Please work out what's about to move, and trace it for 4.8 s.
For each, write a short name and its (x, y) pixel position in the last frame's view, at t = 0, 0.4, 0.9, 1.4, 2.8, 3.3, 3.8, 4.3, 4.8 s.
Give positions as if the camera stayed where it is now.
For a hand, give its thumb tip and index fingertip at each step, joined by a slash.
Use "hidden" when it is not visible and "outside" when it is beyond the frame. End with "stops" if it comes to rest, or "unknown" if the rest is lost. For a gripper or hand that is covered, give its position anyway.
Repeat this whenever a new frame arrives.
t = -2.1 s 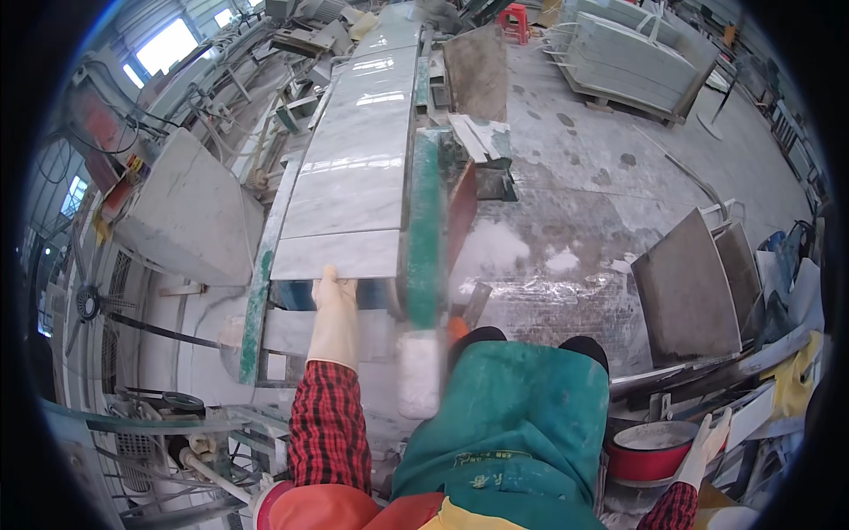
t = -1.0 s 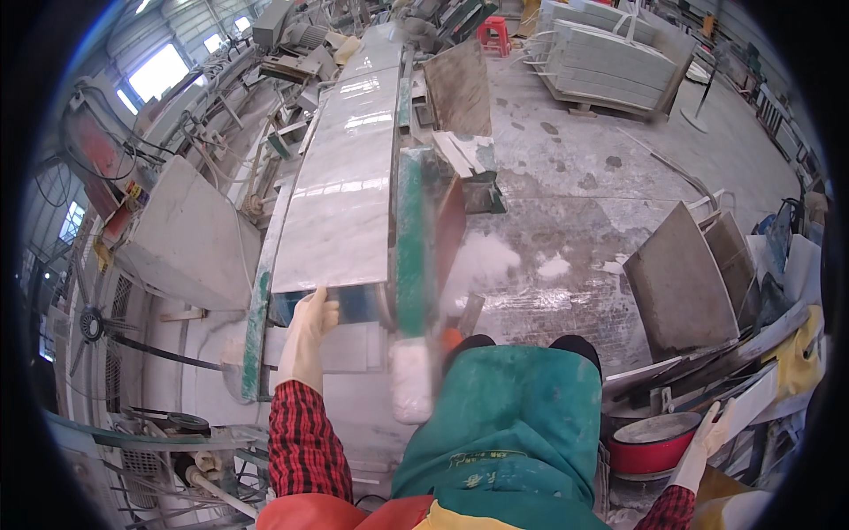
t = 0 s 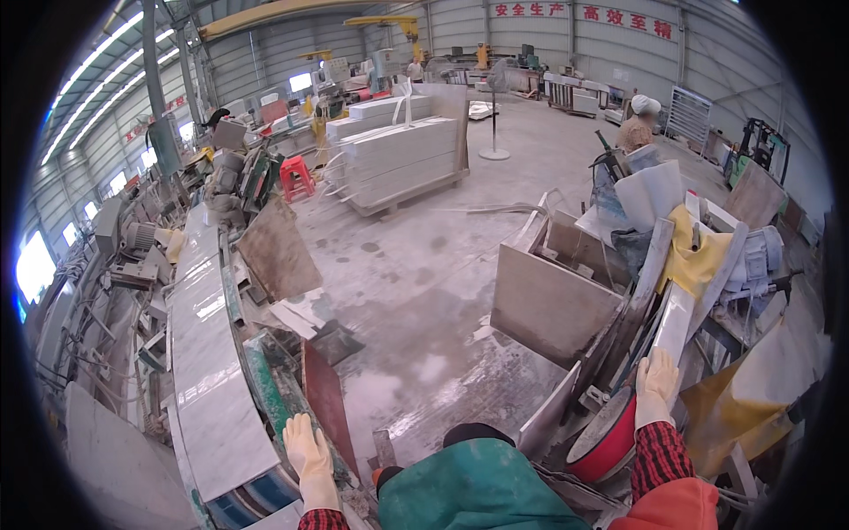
white marble strip: (670, 334) (670, 334) (670, 334) (670, 334) (667, 332) (669, 336) (669, 345) (666, 355) (593, 315)
left hand: (318, 433)/(307, 417) (320, 433)/(314, 423) (320, 432)/(317, 428) (320, 431)/(318, 427) (322, 431)/(320, 428) (318, 436)/(314, 429) (327, 432)/(321, 426) (330, 429)/(324, 431) (336, 405)/(332, 392)
right hand: (646, 361)/(655, 353) (644, 363)/(653, 357) (641, 370)/(649, 361) (639, 374)/(647, 367) (649, 357)/(662, 340) (658, 338)/(669, 326) (643, 373)/(662, 358) (640, 392)/(662, 375) (589, 352)/(598, 319)

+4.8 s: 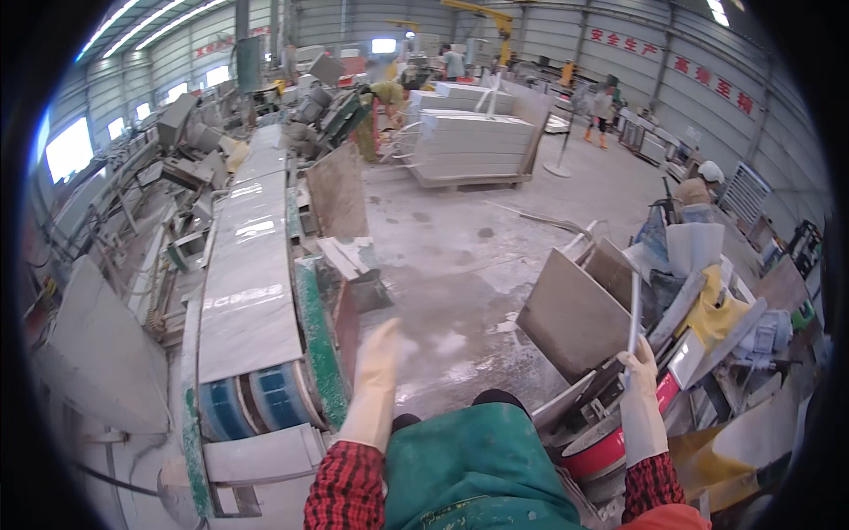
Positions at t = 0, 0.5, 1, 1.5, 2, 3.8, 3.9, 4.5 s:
white marble strip: (634, 325) (357, 332) (249, 386) (254, 383) (256, 380) (264, 367) (263, 357) (263, 357)
left hand: (393, 335)/(393, 322) (335, 343)/(335, 330) (235, 394)/(239, 389) (247, 389)/(244, 388) (248, 385)/(249, 384) (275, 387)/(272, 385) (288, 382)/(283, 375) (357, 373)/(356, 355)
right hand: (621, 357)/(634, 334) (398, 374)/(372, 342) (561, 347)/(564, 323) (665, 396)/(677, 390) (660, 401)/(674, 394) (664, 381)/(674, 376) (663, 382)/(673, 378) (661, 389)/(671, 383)

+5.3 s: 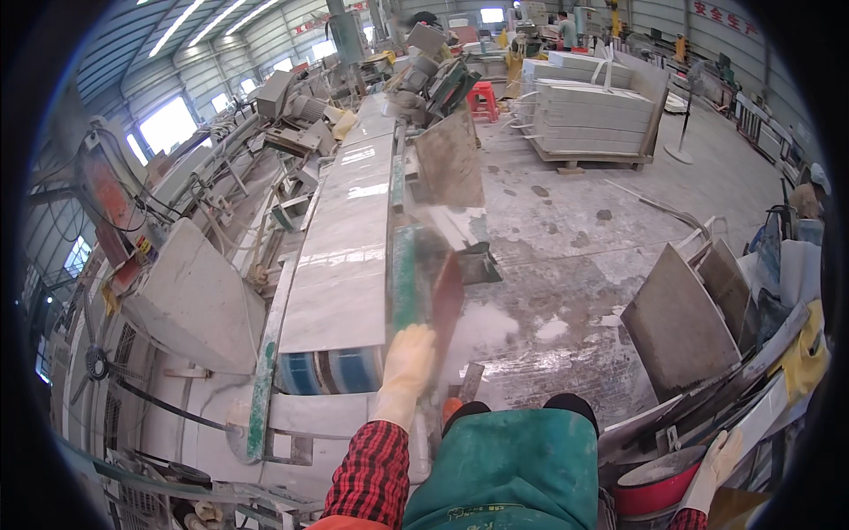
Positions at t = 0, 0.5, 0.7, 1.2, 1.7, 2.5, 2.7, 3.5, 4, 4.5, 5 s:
white marble strip: (756, 420) (756, 420) (756, 420) (749, 428) (745, 435) hidden hidden hidden hidden (507, 292) (335, 339)
left hand: (431, 351)/(433, 335) (434, 349)/(435, 333) (432, 349)/(434, 334) (433, 349)/(436, 334) (434, 350)/(436, 335) (434, 348)/(436, 334) (431, 349)/(433, 335) (439, 344)/(435, 344) (440, 347)/(437, 345) (480, 308)/(485, 303) (326, 344)/(323, 338)
right hand: (727, 435)/(739, 430) (723, 441)/(735, 434) (720, 442)/(733, 434) (716, 446)/(729, 437) (705, 448)/(725, 442) (739, 430)/(749, 425) (741, 425)/(753, 421) (670, 396)/(686, 383) (686, 389)/(702, 369) (544, 349)/(547, 296) (495, 350)/(480, 309)

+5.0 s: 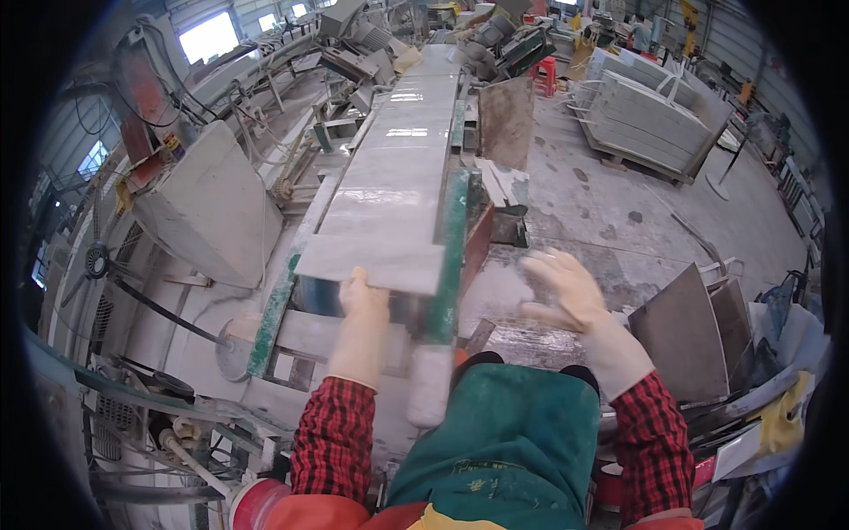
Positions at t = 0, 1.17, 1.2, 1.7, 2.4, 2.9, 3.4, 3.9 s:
left hand: (359, 267)/(355, 260) (357, 266)/(350, 266) (357, 265)/(351, 267) (367, 269)/(362, 286) (466, 294)/(478, 277) (475, 298)/(481, 281) stops
right hand: (535, 307)/(532, 264) (695, 468)/(707, 465) (694, 468)/(706, 466) (688, 470)/(701, 467) (706, 450)/(717, 450) (709, 454)/(719, 452) (720, 451)/(730, 450) (723, 451)/(733, 452)

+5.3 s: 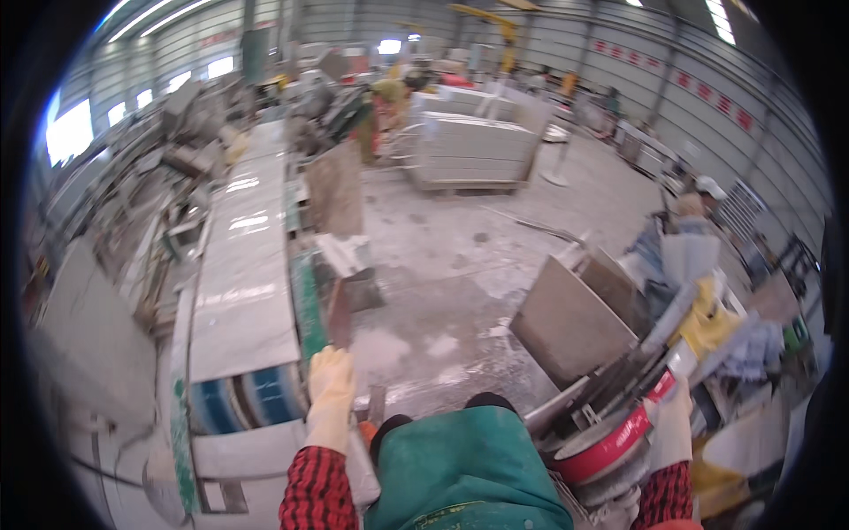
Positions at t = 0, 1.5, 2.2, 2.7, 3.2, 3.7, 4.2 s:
white marble strip: (653, 411) (246, 393) (247, 386) (248, 384) (249, 381) (262, 359) (262, 359)
left hand: (353, 368)/(351, 367) (243, 405)/(235, 400) (241, 393)/(236, 389) (240, 389)/(235, 389) (244, 401)/(242, 405) (351, 375)/(351, 355) (346, 370)/(343, 353)
right hand: (679, 371)/(670, 376) (642, 394)/(652, 382) (642, 405)/(651, 394) (640, 410)/(649, 398) (635, 410)/(643, 399) (652, 382)/(664, 377) (659, 383)/(664, 384)

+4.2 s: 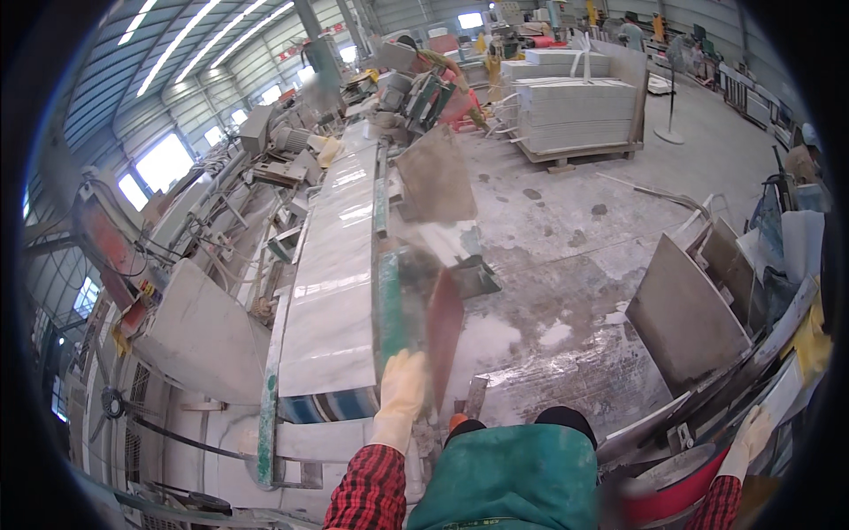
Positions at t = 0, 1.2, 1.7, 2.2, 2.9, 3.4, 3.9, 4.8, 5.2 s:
white marble strip: (777, 397) (777, 397) (777, 397) (777, 397) (777, 397) (777, 397) (762, 416) (760, 423) (743, 434)
left hand: (420, 372)/(420, 355) (420, 376)/(421, 366) (421, 376)/(422, 363) (420, 374)/(422, 365) (422, 373)/(424, 364) (423, 375)/(425, 365) (418, 375)/(421, 366) (425, 377)/(424, 367) (427, 380)/(420, 376)
right hand: (759, 408)/(765, 409) (747, 419)/(759, 411) (743, 421)/(756, 414) (739, 425)/(751, 419) (728, 431)/(747, 423) (727, 436)/(745, 423) (751, 416)/(764, 403) (738, 428)/(755, 423) (704, 449)/(735, 449)

